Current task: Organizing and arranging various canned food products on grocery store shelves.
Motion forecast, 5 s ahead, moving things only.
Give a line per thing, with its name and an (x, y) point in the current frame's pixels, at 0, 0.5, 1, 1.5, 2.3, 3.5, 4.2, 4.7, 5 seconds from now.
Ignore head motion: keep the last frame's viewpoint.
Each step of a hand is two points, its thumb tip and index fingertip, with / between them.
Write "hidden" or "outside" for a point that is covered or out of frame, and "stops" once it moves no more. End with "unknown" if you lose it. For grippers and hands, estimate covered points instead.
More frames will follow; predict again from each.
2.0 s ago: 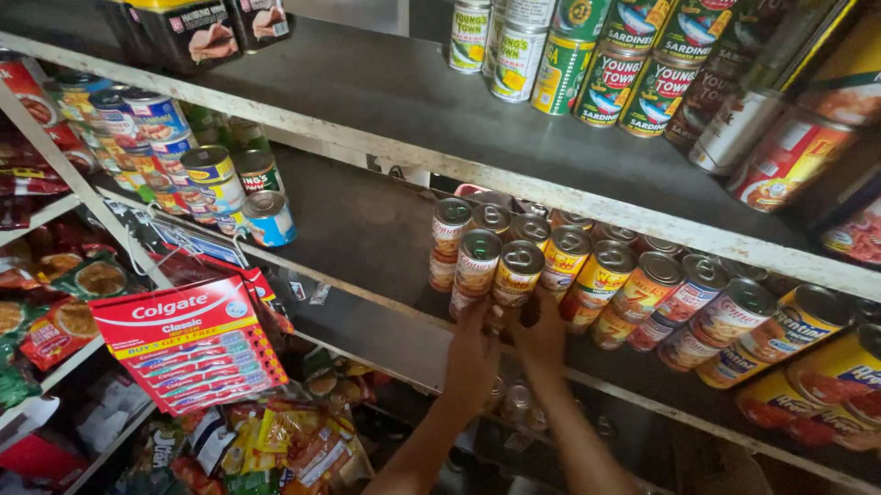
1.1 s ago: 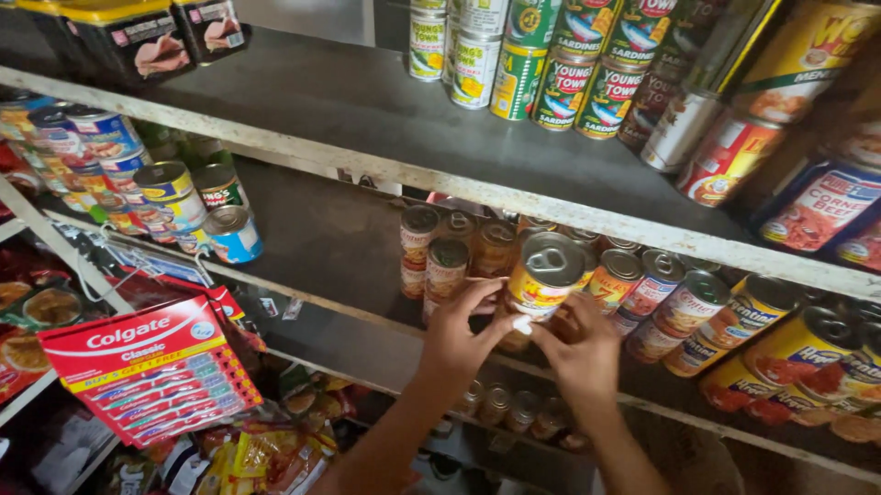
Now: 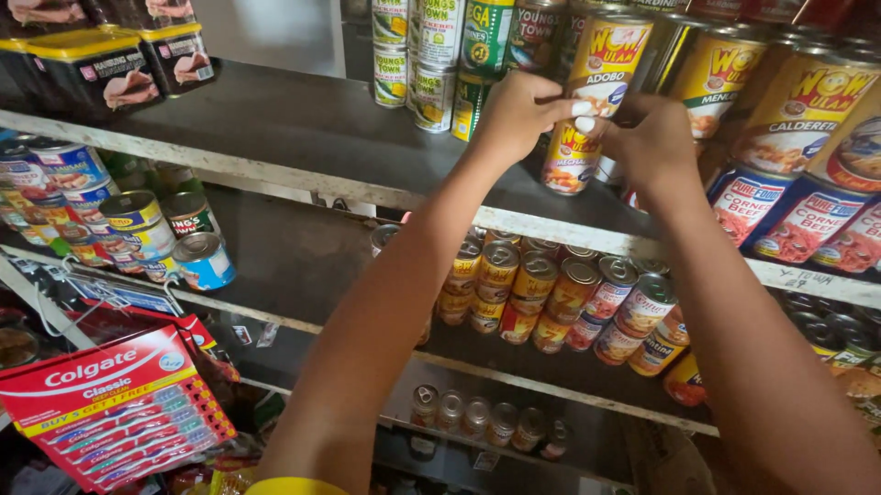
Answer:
stack of two white Century Tuna cans: hidden hidden hidden hidden hidden (412, 303) (470, 274) (645, 85) (634, 107)
left hand: (585, 107)/(552, 123) (578, 113)/(571, 111) (568, 147)/(557, 138) (566, 143)/(556, 130) (532, 159)/(524, 128) (400, 320)/(399, 300) (441, 305)/(440, 267) (612, 109)/(599, 82) (605, 119)/(599, 101)
right hand: (583, 122)/(596, 118) (596, 135)/(616, 120) (594, 169)/(601, 149) (587, 169)/(592, 147) (611, 214)/(604, 189) (425, 325)/(431, 305) (500, 308)/(505, 274) (665, 117)/(669, 94) (653, 128)/(648, 113)

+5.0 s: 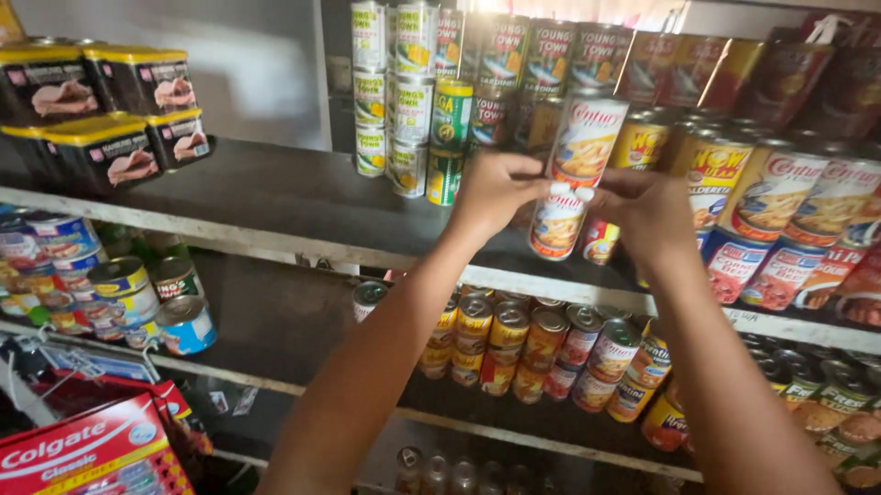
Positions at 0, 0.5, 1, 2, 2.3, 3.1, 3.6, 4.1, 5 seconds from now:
stack of two white Century Tuna cans: (573, 179) (562, 199) (568, 192) (570, 181) stops
stack of two white Century Tuna cans: (368, 300) (368, 300) (368, 300) (368, 300) (368, 300) (370, 324) (359, 329) (400, 311) (613, 207)
left hand: (551, 188)/(546, 174) (543, 212)/(531, 193) (553, 229)/(545, 215) (537, 254)/(526, 228) (390, 324)/(387, 311) (370, 340)/(367, 326) (357, 354)/(354, 327) (394, 346)/(390, 306) (621, 222)/(600, 213)
right hand: (587, 195)/(583, 183) (576, 218)/(583, 199) (570, 242)/(581, 222) (611, 260)/(619, 244) (477, 342)/(466, 321) (376, 378)/(381, 343) (380, 359)/(384, 336) (434, 353)/(437, 323) (638, 231)/(643, 217)

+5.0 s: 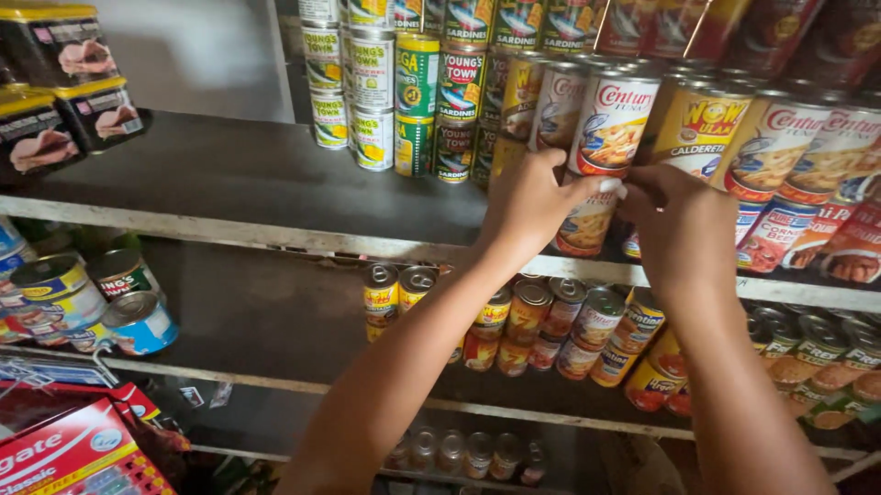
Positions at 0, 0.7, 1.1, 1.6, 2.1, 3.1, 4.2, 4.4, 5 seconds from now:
stack of two white Century Tuna cans: (600, 165) (620, 165) (623, 160) stops
stack of two yellow Wow Ulam Afritada cans: (381, 300) (381, 300) (381, 300) (381, 300) (381, 300) (378, 304) (360, 284) (408, 175) (484, 132)
left hand: (608, 182)/(584, 172) (592, 210)/(575, 185) (598, 204)/(582, 182) (568, 316)/(564, 291) (403, 321)/(395, 311) (373, 320)/(370, 304) (353, 322)/(353, 290) (394, 214)/(402, 190) (484, 146)/(469, 134)
right hand: (626, 191)/(631, 175) (625, 212)/(643, 200) (625, 212)/(651, 200) (684, 278)/(696, 283) (488, 323)/(489, 313) (383, 357)/(394, 314) (399, 318)/(407, 287) (444, 223)/(454, 197) (496, 163)/(507, 165)

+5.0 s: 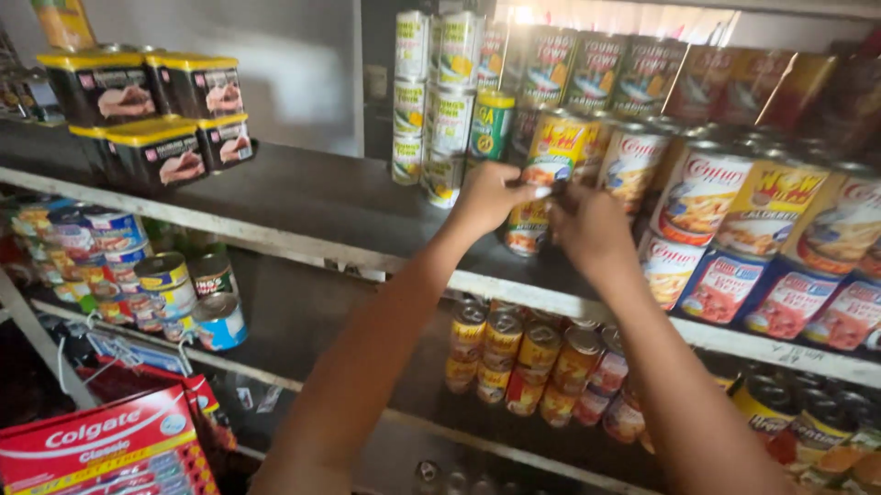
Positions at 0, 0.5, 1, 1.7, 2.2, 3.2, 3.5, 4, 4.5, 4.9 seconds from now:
stack of two yellow Wow Ulam Afritada cans: (542, 182) (540, 171) (547, 163) (530, 155) stops
stack of yellow Wow Ulam Mechado and Lechon Paksiw cans: (465, 346) (465, 346) (465, 346) (465, 334) (465, 329) (450, 347) (437, 348) (498, 273) (580, 152) (570, 193)
left hand: (542, 194)/(528, 183) (536, 189)/(510, 184) (541, 184)/(519, 180) (473, 268)/(474, 248) (461, 337)/(444, 317) (451, 367)/(452, 354) (437, 371)/(433, 348) (494, 314)/(465, 266) (593, 183)/(565, 164) (580, 209)/(558, 200)
right hand: (552, 209)/(561, 212) (538, 228)/(540, 211) (527, 227)/(537, 208) (639, 270)/(625, 278) (492, 365)/(493, 354) (462, 381)/(468, 354) (456, 373)/(457, 350) (517, 328)/(527, 286) (600, 195)/(606, 172) (587, 228)/(594, 199)

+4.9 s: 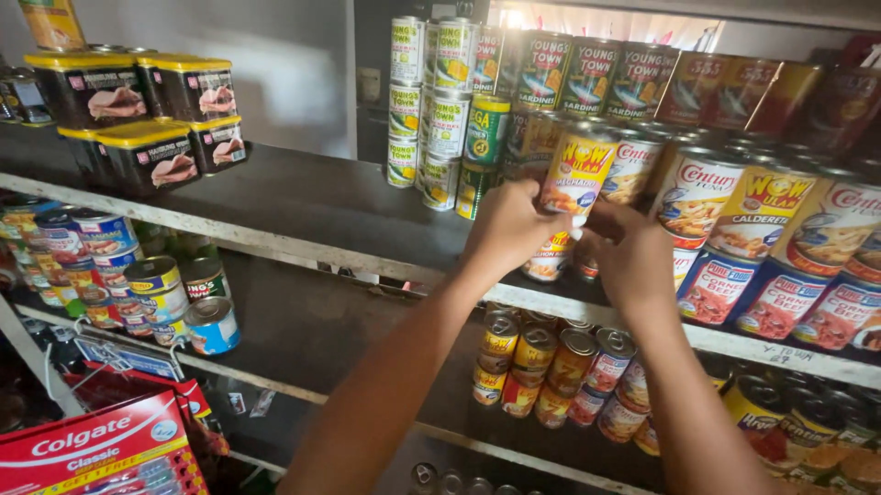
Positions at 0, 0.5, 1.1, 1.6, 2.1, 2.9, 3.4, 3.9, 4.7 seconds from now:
stack of yellow Wow Ulam Mechado and Lechon Paksiw cans: (564, 203) (567, 200) (564, 191) (529, 198) stops
stack of yellow Wow Ulam Lechon Paksiw and Menudo cans: (493, 359) (493, 359) (493, 359) (493, 359) (493, 359) (472, 347) (467, 361) (472, 359) (573, 208)
left hand: (574, 220)/(552, 210) (560, 235)/(535, 215) (561, 228)/(534, 200) (545, 268)/(535, 232) (491, 356)/(475, 330) (485, 377)/(471, 351) (460, 380)/(456, 354) (469, 390)/(466, 356) (573, 216)/(568, 201)
right hand: (581, 237)/(588, 209) (565, 250)/(580, 242) (557, 255)/(566, 243) (618, 275)/(618, 273) (537, 373)/(535, 373) (489, 395)/(503, 366) (471, 401)/(478, 365) (489, 403)/(493, 371) (578, 235)/(580, 212)

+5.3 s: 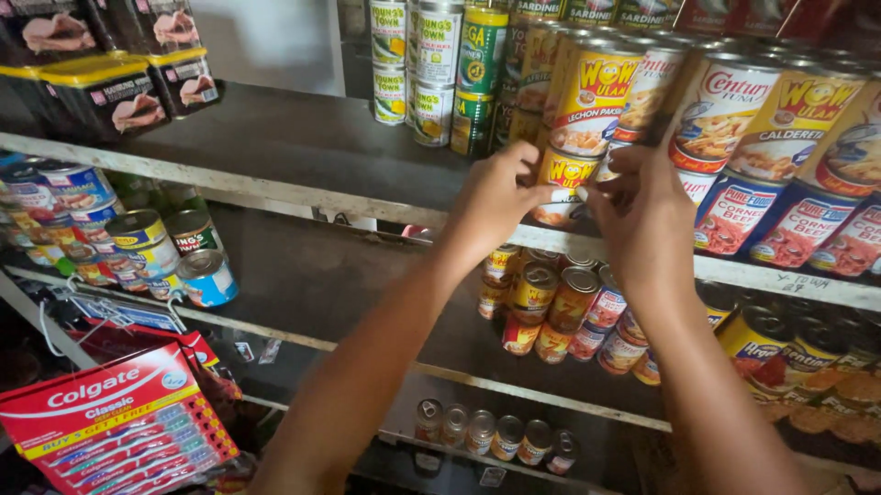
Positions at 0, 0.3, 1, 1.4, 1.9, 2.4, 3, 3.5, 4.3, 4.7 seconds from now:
stack of yellow Wow Ulam Lechon Paksiw and Menudo cans: (582, 135) (619, 135) stops
stack of yellow Menudo can and red Lucky 7 can: (527, 309) (527, 309) (527, 309) (527, 309) (526, 302) (517, 311) (526, 305) (559, 107) (586, 130) (567, 130)
left hand: (557, 186)/(543, 164) (585, 187)/(577, 170) (571, 228)/(563, 205) (515, 299)/(513, 291) (536, 319)/(512, 286) (511, 335)/(504, 314) (530, 334)/(516, 284) (565, 126)/(534, 114) (593, 150)/(573, 133) (549, 248)/(549, 226)
right hand: (588, 189)/(621, 158) (613, 201)/(641, 171) (642, 231)/(670, 221) (586, 309)/(591, 299) (538, 340)/(539, 317) (508, 350)/(524, 323) (524, 353)/(533, 313) (564, 167)/(608, 143) (571, 184)/(600, 177) (694, 240)/(698, 245)

